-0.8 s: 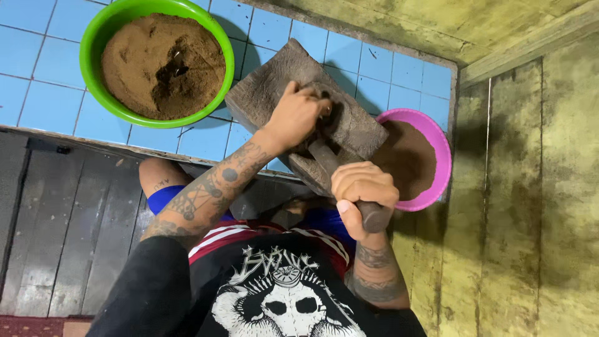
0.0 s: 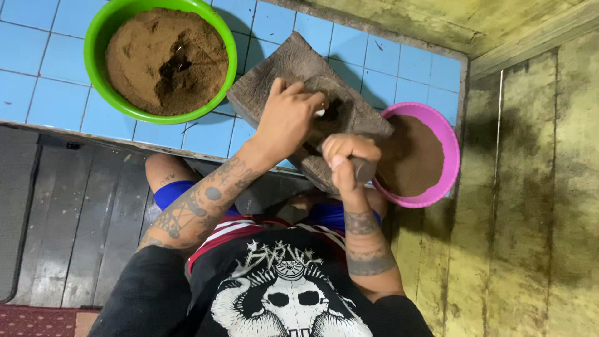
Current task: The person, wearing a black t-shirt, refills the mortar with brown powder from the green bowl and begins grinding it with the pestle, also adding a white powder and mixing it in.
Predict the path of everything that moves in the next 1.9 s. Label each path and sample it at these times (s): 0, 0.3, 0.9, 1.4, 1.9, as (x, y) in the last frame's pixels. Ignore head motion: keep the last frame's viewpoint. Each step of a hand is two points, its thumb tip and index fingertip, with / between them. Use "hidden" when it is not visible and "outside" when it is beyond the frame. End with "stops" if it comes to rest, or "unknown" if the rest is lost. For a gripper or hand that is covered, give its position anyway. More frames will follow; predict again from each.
dark brown pestle: (344, 161) (359, 173) (350, 175) (354, 169) (340, 155)
left hand: (321, 108)/(315, 113) (307, 115)/(306, 120) (322, 125)/(326, 126) (310, 110)/(305, 115) (311, 104)/(308, 110)
right hand: (333, 156)/(336, 172) (348, 170)/(351, 187) (338, 186)/(345, 199) (346, 162)/(351, 179) (314, 149)/(325, 167)

